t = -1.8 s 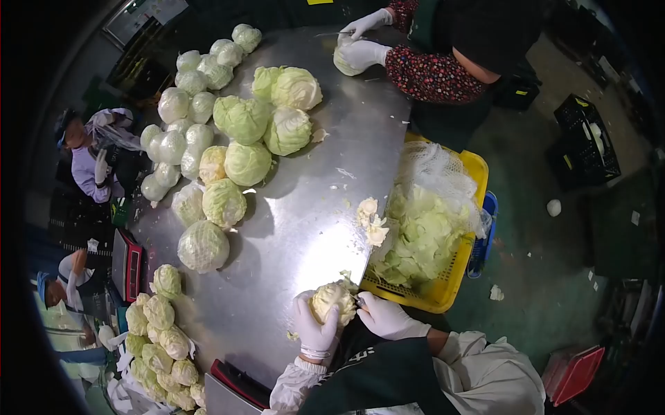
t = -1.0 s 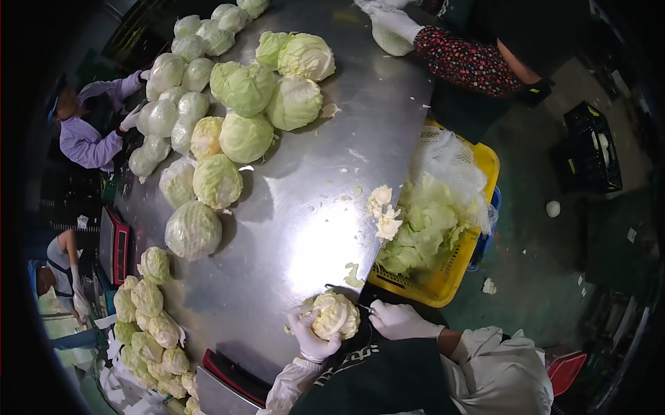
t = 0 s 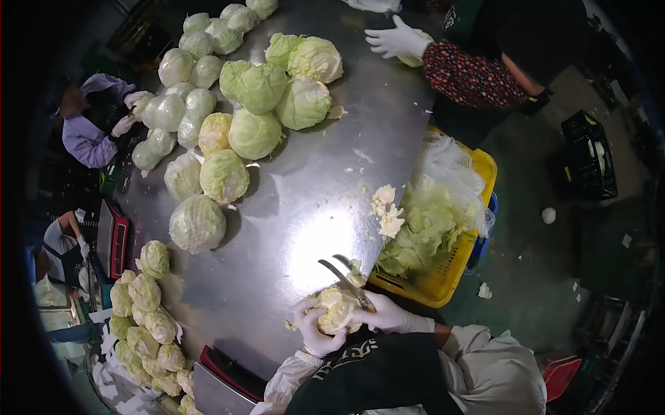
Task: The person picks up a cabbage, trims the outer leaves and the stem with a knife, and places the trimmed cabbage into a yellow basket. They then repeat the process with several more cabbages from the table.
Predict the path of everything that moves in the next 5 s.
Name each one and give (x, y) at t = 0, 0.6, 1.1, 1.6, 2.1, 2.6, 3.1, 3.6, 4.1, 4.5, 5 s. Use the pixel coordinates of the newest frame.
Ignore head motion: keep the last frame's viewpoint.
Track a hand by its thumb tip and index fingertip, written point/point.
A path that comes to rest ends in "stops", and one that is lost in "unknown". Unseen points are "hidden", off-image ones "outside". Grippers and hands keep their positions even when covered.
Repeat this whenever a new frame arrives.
knife: (348, 283) (354, 286) (324, 312) (343, 290) (341, 294) (330, 300) (334, 294) (338, 288) (353, 274) (334, 293) (339, 286)
pale yellow cabbage: (338, 309) (322, 313) (306, 315) (286, 319) (289, 318) (320, 306) (335, 297) (314, 314) (313, 318) (331, 313) (331, 314)
left hand: (348, 328)/(321, 307) (342, 328)/(311, 301) (318, 321)/(299, 293) (288, 318)/(305, 291) (302, 319)/(307, 289) (337, 306)/(310, 293) (356, 305)/(322, 287) (315, 316)/(303, 299) (316, 318)/(307, 297) (339, 326)/(314, 292) (332, 328)/(321, 283)
right hand: (356, 308)/(352, 300) (363, 311)/(359, 288) (348, 327)/(339, 292) (354, 316)/(347, 294) (348, 321)/(341, 301) (353, 321)/(347, 283) (367, 285)/(363, 267) (343, 318)/(347, 272) (353, 301)/(353, 286) (353, 315)/(347, 296) (361, 311)/(362, 284)

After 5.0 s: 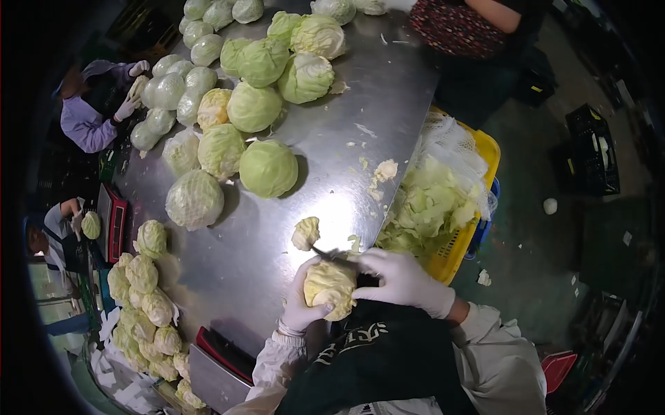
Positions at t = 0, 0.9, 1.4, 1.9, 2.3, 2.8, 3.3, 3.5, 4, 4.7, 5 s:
knife: (339, 260) hidden hidden (343, 267) (306, 293) (345, 299) (388, 253) (385, 254) (314, 269) (320, 262) (323, 260)
pale yellow cabbage: (329, 288) (321, 306) (212, 327) (155, 373) (166, 376) (128, 384) hidden hidden hidden hidden hidden
smooth green cabbage: (268, 168) (268, 168) (268, 168) (268, 168) (268, 168) (268, 168) (270, 170) (291, 225) (303, 285) (297, 278) (284, 289)
left hand: (330, 305)/(320, 258) (287, 304)/(322, 268) (214, 302)/(232, 282) (148, 377)/(149, 367) (160, 378)/(167, 375) (165, 280)/(148, 264) (272, 166)/(255, 146) (259, 218)/(283, 204) (305, 288)/(275, 270) (297, 274)/(275, 265) (271, 294)/(261, 276)
right hand: (361, 287)/(362, 258) (358, 289)/(350, 263) (375, 280)/(369, 266) (357, 308)/(351, 299) (324, 324)/(320, 315) (346, 310)/(346, 303) (399, 283)/(408, 284) (386, 278)/(389, 260) (342, 292)/(341, 272) (341, 272)/(341, 265) (335, 281)/(339, 267)

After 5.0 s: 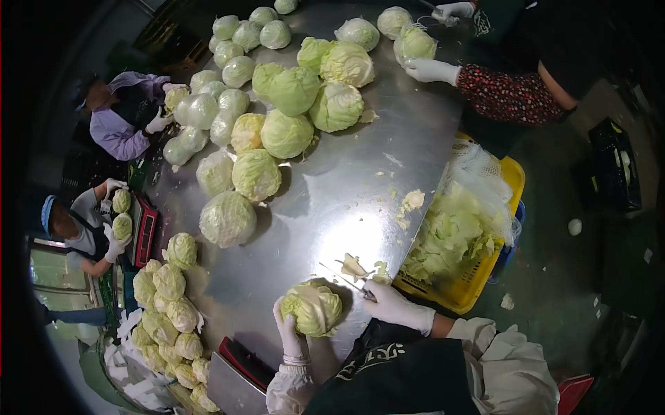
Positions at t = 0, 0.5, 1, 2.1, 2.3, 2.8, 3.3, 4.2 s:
knife: (349, 283) (359, 289) (341, 287) (320, 302) (370, 221) (331, 296) (325, 301) hidden
smooth green cabbage: (311, 308) (349, 296) (344, 294) (338, 317) (335, 318) (346, 312) (357, 303) (344, 313)
left hand: (298, 313)/(289, 296) (352, 301)/(323, 274) (346, 293)/(323, 268) (328, 321)/(314, 302) (321, 323)/(314, 304) (350, 332)/(331, 292) (371, 325)/(344, 282) (352, 335)/(313, 298)
right hand: (359, 304)/(364, 291) (369, 307)/(377, 270) (365, 297)/(359, 265) (352, 324)/(338, 294) (381, 264)/(381, 242) (365, 305)/(361, 292) (357, 316)/(355, 291) (389, 278)/(392, 277)

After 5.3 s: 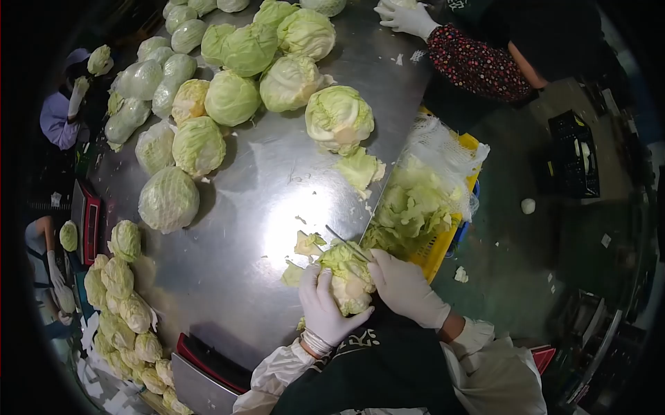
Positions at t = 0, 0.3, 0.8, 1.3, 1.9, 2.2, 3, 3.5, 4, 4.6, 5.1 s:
knife: (350, 246) (417, 201) (330, 271) (337, 247) (344, 222) (325, 263) (348, 228) (302, 261) (363, 227) (320, 295) (330, 314)
smooth green cabbage: (346, 278) (316, 288) (331, 292) (308, 304) (306, 304) (323, 295) (302, 290) (291, 289) (195, 323) (116, 372) hidden
left hand: (367, 307)/(328, 266) (344, 316)/(292, 275) (357, 315)/(309, 274) (331, 334)/(281, 295) (316, 317)/(278, 296) (340, 322)/(304, 287) (301, 315)/(269, 269) (289, 307)/(263, 260) (167, 339)/(181, 304) (109, 376)/(113, 380) (96, 341)/(89, 345)
right hand: (373, 265)/(377, 253) (412, 228)/(414, 223) (350, 302)/(350, 271) (342, 316)/(338, 270) (368, 247)/(366, 224) (348, 300)/(347, 262) (360, 263)/(353, 247) (326, 290)/(326, 264) (372, 264)/(374, 228) (328, 314)/(326, 285) (325, 325)/(331, 307)

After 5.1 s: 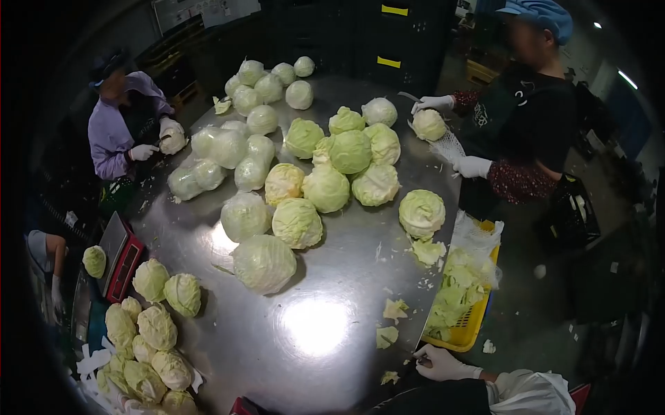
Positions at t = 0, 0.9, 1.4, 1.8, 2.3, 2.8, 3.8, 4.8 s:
knife: (419, 358) (471, 313) (457, 307) (429, 312) (438, 320) (436, 307) (439, 285) hidden
crinkled light green cabbage: (422, 213) (426, 214) (382, 303) (404, 326) (418, 322) (396, 344) (421, 332) (416, 344)
left hand: (107, 373)/(96, 371) (440, 231)/(455, 198) (405, 296)/(390, 277) (434, 325)/(410, 311) (442, 316)/(427, 309) (416, 346)/(386, 333) (440, 336)/(421, 322) (443, 349)/(419, 328)
right hand: (417, 366)/(418, 354) (481, 331)/(480, 328) (471, 325)/(468, 316) (449, 333)/(447, 322) (456, 338)/(462, 334) (444, 330)/(438, 323) (453, 297)/(449, 291) (478, 324)/(472, 305)

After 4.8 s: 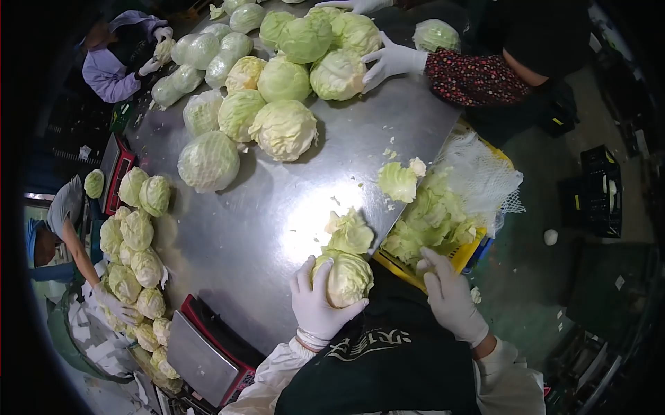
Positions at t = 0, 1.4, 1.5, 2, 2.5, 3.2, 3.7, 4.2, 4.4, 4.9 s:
knife: hidden (368, 248) (319, 262) (451, 231) (344, 254) (360, 191) (366, 242) (371, 299) (397, 258) (350, 222)
crinkled light green cabbage: (344, 278) (321, 280) (333, 279) (325, 280) (336, 254) (343, 256) (315, 280) (346, 269) (347, 267) (320, 285)
left hand: (364, 299)/(332, 262) (304, 286)/(310, 268) (324, 288)/(317, 266) (296, 279)/(338, 273) (341, 263)/(307, 239) (346, 266)/(309, 243) (309, 289)/(287, 262) (364, 286)/(335, 253) (364, 286)/(336, 251) (330, 317)/(301, 266)
right hand: (412, 287)/(415, 257) (374, 285)/(382, 233) (349, 309)/(351, 259) (425, 244)/(440, 217) (370, 273)/(370, 241) (374, 215)/(378, 218) (431, 244)/(429, 245) (402, 313)/(396, 280) (412, 286)/(415, 254) (363, 250)/(368, 227)

